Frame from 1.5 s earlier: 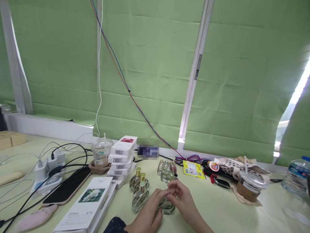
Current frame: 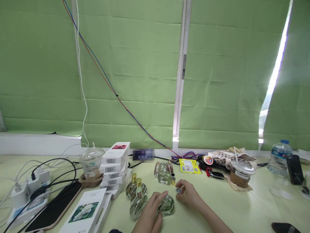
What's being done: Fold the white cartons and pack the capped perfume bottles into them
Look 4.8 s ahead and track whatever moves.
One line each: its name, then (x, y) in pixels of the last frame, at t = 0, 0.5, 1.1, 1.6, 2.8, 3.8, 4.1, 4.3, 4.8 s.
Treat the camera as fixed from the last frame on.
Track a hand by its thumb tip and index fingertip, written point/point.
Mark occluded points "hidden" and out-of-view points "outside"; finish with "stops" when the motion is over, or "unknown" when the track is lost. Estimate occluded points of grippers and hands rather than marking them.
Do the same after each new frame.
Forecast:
round glass perfume bottle: (167, 205) (167, 206) (165, 206) (165, 205) (157, 189) (149, 186) stops
round glass perfume bottle: (165, 177) (165, 177) (165, 177) (165, 177) (165, 177) (165, 177) (164, 178) (165, 187) (165, 201)
silver bottle cap: (178, 191) (175, 183) (166, 189) (166, 191) (158, 182) (151, 176) stops
left hand: (161, 213)/(168, 194) (160, 213)/(168, 193) (159, 213)/(161, 188) (162, 210)/(166, 188) (160, 214)/(169, 200) (157, 214)/(164, 195) (157, 213)/(162, 192) (157, 212)/(160, 188) (159, 208)/(162, 191)
right hand: (179, 197)/(176, 189) (173, 186)/(173, 180) (166, 195)/(164, 185) (166, 199)/(164, 190) (167, 205)/(162, 197) (167, 196)/(163, 183) (168, 195)/(163, 188) (168, 196)/(167, 199) (176, 186)/(173, 181)

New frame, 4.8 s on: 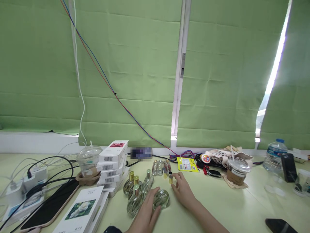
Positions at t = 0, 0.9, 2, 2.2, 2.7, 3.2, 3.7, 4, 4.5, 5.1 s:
silver bottle cap: (171, 177) (171, 175) (178, 179) (177, 176) (179, 185) (178, 187) (178, 187) hidden hidden hidden
right hand: (173, 184)/(170, 179) (177, 187)/(171, 171) (177, 173)/(181, 178) (178, 172)/(180, 179) (177, 184)/(179, 184) (188, 175)/(185, 175) (178, 171)/(181, 172) (168, 179)/(170, 179) (161, 192)/(162, 189) (165, 189)/(165, 185)

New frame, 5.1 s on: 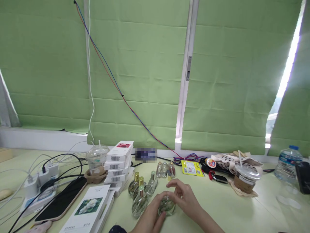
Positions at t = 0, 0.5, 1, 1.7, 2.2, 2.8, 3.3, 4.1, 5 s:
round glass perfume bottle: (167, 206) (168, 206) (168, 205) (168, 205) (168, 206) (168, 206) (168, 207) (167, 205) (150, 197)
silver bottle cap: hidden (184, 189) (176, 188) (176, 188) (172, 187) (168, 192) (169, 193) (168, 193) (153, 185)
left hand: (162, 212)/(168, 193) (161, 213)/(166, 194) (162, 213)/(168, 194) (162, 213)/(168, 194) (162, 214)/(168, 193) (162, 214)/(166, 190) (162, 213)/(167, 191) (160, 212)/(167, 191) (160, 228)/(172, 208)
right hand: (170, 191)/(169, 187) (183, 194)/(182, 187) (173, 190)/(170, 183) (172, 188)/(170, 188) (170, 191)/(168, 184) (168, 200)/(165, 191) (168, 202)/(167, 193) (168, 204)/(169, 196) (170, 200)/(163, 195)

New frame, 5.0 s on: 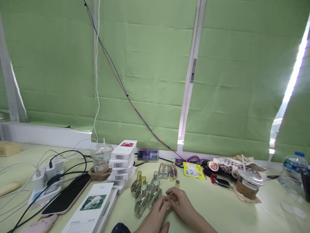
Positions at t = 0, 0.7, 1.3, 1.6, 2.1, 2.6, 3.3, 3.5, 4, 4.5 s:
round glass perfume bottle: (167, 171) (166, 171) (166, 194) (167, 195) (167, 195) (167, 196) (168, 197) (169, 198) (168, 205) (170, 212)
silver bottle cap: hidden hidden hidden hidden (169, 175) (179, 196) (180, 195) (182, 194) (181, 192) (185, 195)
left hand: (161, 228)/(174, 209) (159, 226)/(169, 199) (163, 224)/(173, 196) (161, 222)/(173, 201) (165, 224)/(173, 202) (161, 221)/(176, 202) (163, 208)/(169, 208) (162, 209)/(170, 207) (161, 215)/(165, 194) (162, 219)/(167, 198)
right hand: (171, 201)/(165, 196) (164, 177)/(165, 160) (178, 185)/(169, 174) (171, 179)/(166, 176) (171, 176)/(166, 177) (179, 197)/(174, 197) (177, 200)/(178, 195) (176, 196)/(181, 199) (180, 182)/(182, 195) (177, 195)/(183, 197)

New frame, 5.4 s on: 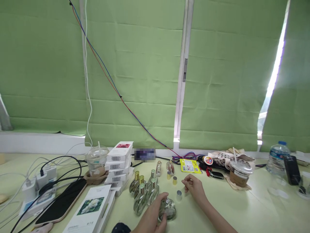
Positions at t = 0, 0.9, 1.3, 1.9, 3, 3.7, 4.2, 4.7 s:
silver bottle cap: (179, 194) (179, 194) (179, 194) (179, 194) (179, 194) (178, 189) (176, 184) (170, 190)
right hand: (181, 178)/(185, 183) (167, 202)/(167, 186) (168, 204)/(166, 187) (166, 203)/(168, 189) (182, 175)/(182, 180) unknown

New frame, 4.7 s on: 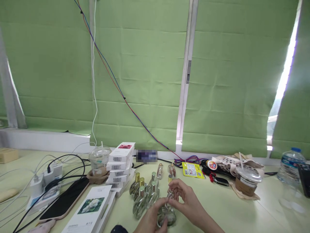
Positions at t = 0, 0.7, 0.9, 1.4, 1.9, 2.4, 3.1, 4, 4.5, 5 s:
round glass perfume bottle: (167, 216) (166, 216) (166, 216) (165, 215) (152, 207) (149, 205) stops
pinkish glass perfume bottle: (160, 172) (160, 172) (160, 172) (160, 172) (160, 172) (160, 172) (159, 171) (166, 199) (168, 198) (169, 200)
silver bottle cap: (170, 195) (168, 202) (168, 203) (167, 201) (154, 196) (151, 193) stops
gold bottle cap: (176, 184) (176, 184) (176, 184) (176, 184) (176, 184) (176, 184) hidden (175, 185) (178, 193) (181, 189)
left hand: (161, 220)/(167, 200) (167, 221)/(171, 199) (166, 220)/(170, 200) (161, 221)/(169, 210) (171, 224)/(177, 225) (161, 227)/(171, 215) (161, 227)/(169, 216) (160, 226)/(175, 207) (165, 222)/(177, 196) (171, 215)/(176, 206)
right hand: (169, 202)/(169, 189) (171, 212)/(165, 195) (170, 213)/(165, 196) (174, 225)/(171, 210) (168, 227)/(161, 206) (167, 217)/(161, 213) (157, 167)/(161, 162) (179, 189)/(174, 178) (177, 184)/(178, 188) (181, 178)/(183, 192)

